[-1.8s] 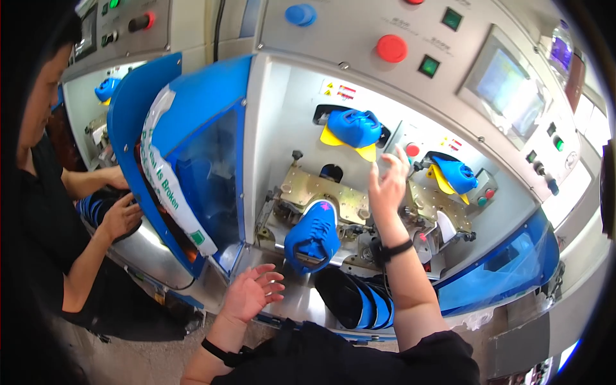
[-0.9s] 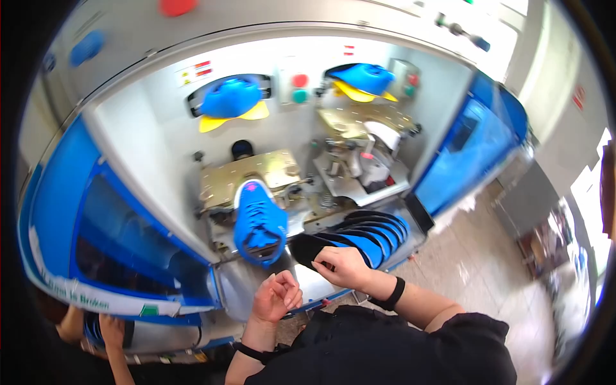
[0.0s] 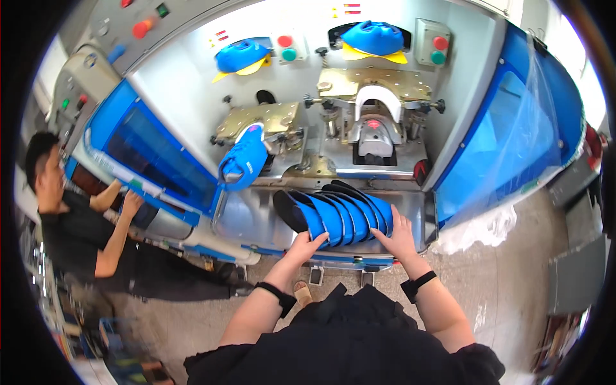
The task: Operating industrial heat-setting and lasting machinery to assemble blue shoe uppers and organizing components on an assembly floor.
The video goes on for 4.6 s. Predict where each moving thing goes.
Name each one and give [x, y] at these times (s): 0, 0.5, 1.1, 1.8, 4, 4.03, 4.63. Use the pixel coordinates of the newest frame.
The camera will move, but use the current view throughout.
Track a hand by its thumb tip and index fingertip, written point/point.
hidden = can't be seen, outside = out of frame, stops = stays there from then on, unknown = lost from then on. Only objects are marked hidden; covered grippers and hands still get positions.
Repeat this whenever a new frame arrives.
stack of blue shoe uppers: [337, 216] [320, 215] [317, 204] [300, 207] stops
blue shoe upper: [372, 38] [372, 38] [372, 38] [385, 60] [380, 147] [381, 146] [381, 159]
left hand: [328, 231]/[328, 229] [322, 222]/[308, 214] [289, 209]/[275, 213] [345, 195]/[345, 194] [371, 175]/[373, 186] stops
right hand: [379, 230]/[398, 207] [368, 235]/[376, 205] [363, 195]/[366, 174] [390, 88]/[408, 86] [375, 170]/[376, 151] stops

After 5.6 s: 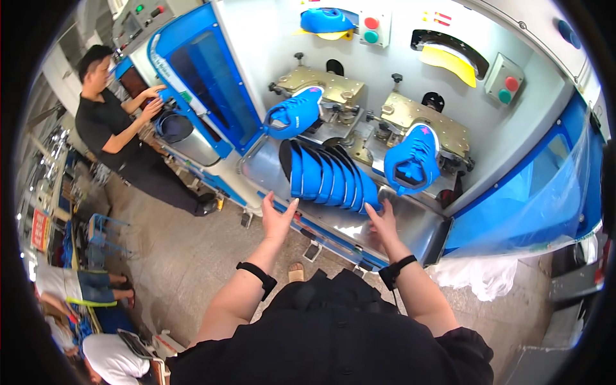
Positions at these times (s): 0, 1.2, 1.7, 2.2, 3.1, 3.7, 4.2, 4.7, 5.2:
stack of blue shoe uppers: [327, 177] [319, 180] [323, 179] [319, 178] [351, 193] stops
blue shoe upper: [295, 113] [295, 113] [295, 113] [295, 113] [295, 113] [305, 113] [311, 118] stops
left hand: [296, 202]/[273, 193] [330, 212]/[340, 185] [329, 210]/[338, 183] [322, 199]/[322, 171] [335, 187]/[334, 189] [283, 124]/[293, 131] [300, 137]/[302, 137] [299, 139]/[298, 122] [300, 140]/[298, 124]
right hand: [366, 205]/[384, 198] [459, 70]/[466, 60] [491, 108]/[498, 100] [371, 205]/[367, 201] [366, 224]/[369, 203] [288, 155]/[292, 131] [296, 163]/[298, 142] [299, 168]/[300, 144] [300, 172]/[302, 145]

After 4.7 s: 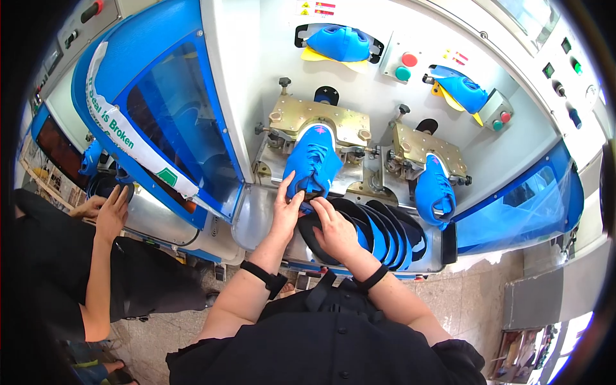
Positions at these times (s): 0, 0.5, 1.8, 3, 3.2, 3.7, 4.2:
stack of blue shoe uppers: [370, 235] [370, 235] [370, 235] [366, 230] [357, 230] [372, 228] [353, 224]
blue shoe upper: [312, 167] [312, 165] [261, 219] [440, 242] [427, 242] [443, 239] hidden
left hand: [302, 193]/[292, 172] [302, 194]/[290, 173] [247, 241]/[238, 229] [405, 269]/[427, 250] [395, 260]/[411, 248] [391, 261]/[399, 248] [330, 234]/[330, 232]
right hand: [318, 229]/[316, 202] [321, 232]/[318, 203] [336, 195]/[335, 193] [437, 277]/[438, 269] [429, 274]/[432, 267] [436, 252]/[444, 246] [350, 46]/[356, 34]

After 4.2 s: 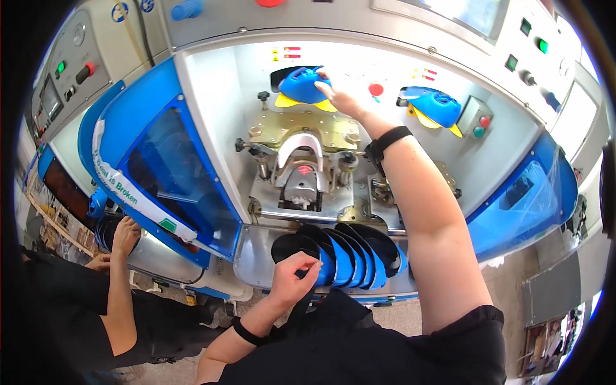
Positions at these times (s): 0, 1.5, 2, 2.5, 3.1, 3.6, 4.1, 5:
blue shoe upper: [304, 85] [293, 195] [292, 194] [291, 201] stops
blue shoe upper: hidden hidden hidden hidden hidden [296, 281] [287, 202] [308, 84]
left hand: [316, 265]/[316, 264] [272, 218]/[288, 220] [272, 215]/[288, 218] [271, 221]/[286, 225] [266, 224]/[283, 229] [202, 244]/[224, 239] [271, 226]/[268, 202] [236, 242]/[251, 228]
right hand: [312, 87]/[318, 73] [276, 226]/[281, 203] [276, 223]/[280, 201] [280, 212]/[296, 188] [304, 279]/[305, 271] [343, 281]/[333, 272] [337, 260]/[341, 237] [345, 134]/[350, 122]

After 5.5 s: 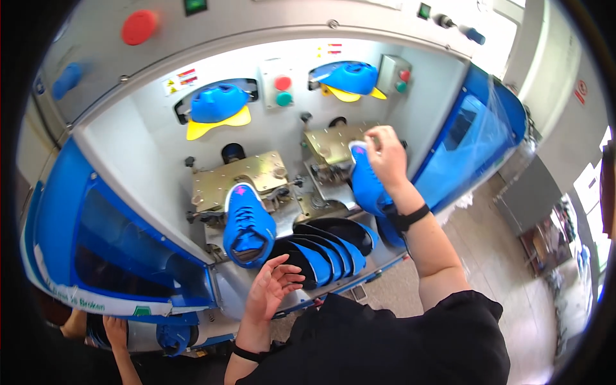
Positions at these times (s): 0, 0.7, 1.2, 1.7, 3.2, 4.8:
blue shoe upper: [369, 183] [384, 214] [401, 207] [410, 227] [408, 218] [408, 218]
blue shoe upper: [348, 78] [348, 78] [348, 78] [348, 78] [377, 146] [366, 181]
left hand: [267, 268]/[285, 256] [356, 259]/[360, 252] [398, 239]/[398, 221] [387, 229]/[388, 226] [374, 228]/[372, 222] [363, 207]/[368, 210]
right hand: [370, 142]/[371, 139] [403, 212]/[411, 219] [433, 209]/[429, 206] [432, 250]/[436, 234] [388, 196]/[398, 186] [373, 203]/[369, 183]

